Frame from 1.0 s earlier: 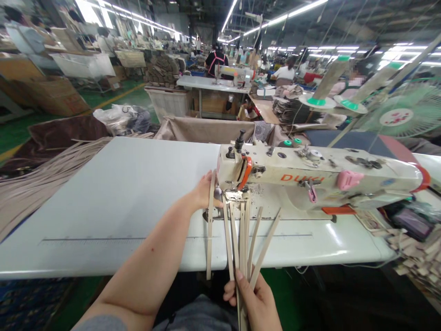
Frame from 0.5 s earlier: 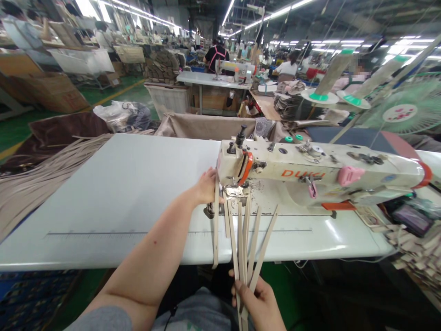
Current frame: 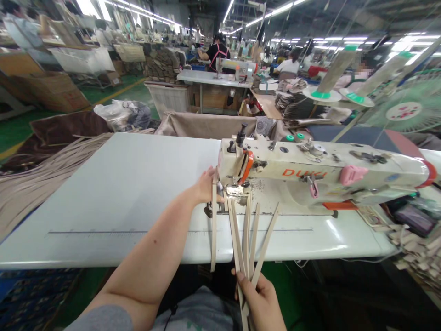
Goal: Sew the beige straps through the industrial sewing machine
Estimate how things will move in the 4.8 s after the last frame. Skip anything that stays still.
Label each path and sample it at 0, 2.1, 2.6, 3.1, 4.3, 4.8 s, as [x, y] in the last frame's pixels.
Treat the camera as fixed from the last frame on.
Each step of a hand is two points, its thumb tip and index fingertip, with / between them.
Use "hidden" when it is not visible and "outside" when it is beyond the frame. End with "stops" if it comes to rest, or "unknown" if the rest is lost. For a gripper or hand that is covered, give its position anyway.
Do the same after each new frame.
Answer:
bunch of beige straps: [249, 260] [246, 245] [247, 248] [248, 257] [250, 258] [249, 253]
single beige strap: [236, 250] [230, 247] [229, 242] [228, 226] hidden hidden
left hand: [221, 200]/[225, 173] [221, 179]/[227, 168] unknown
right hand: [238, 266]/[233, 277] [229, 248]/[232, 256] [231, 251]/[232, 258] [241, 262]/[232, 266] [237, 266]/[234, 271] [233, 261]/[233, 263]

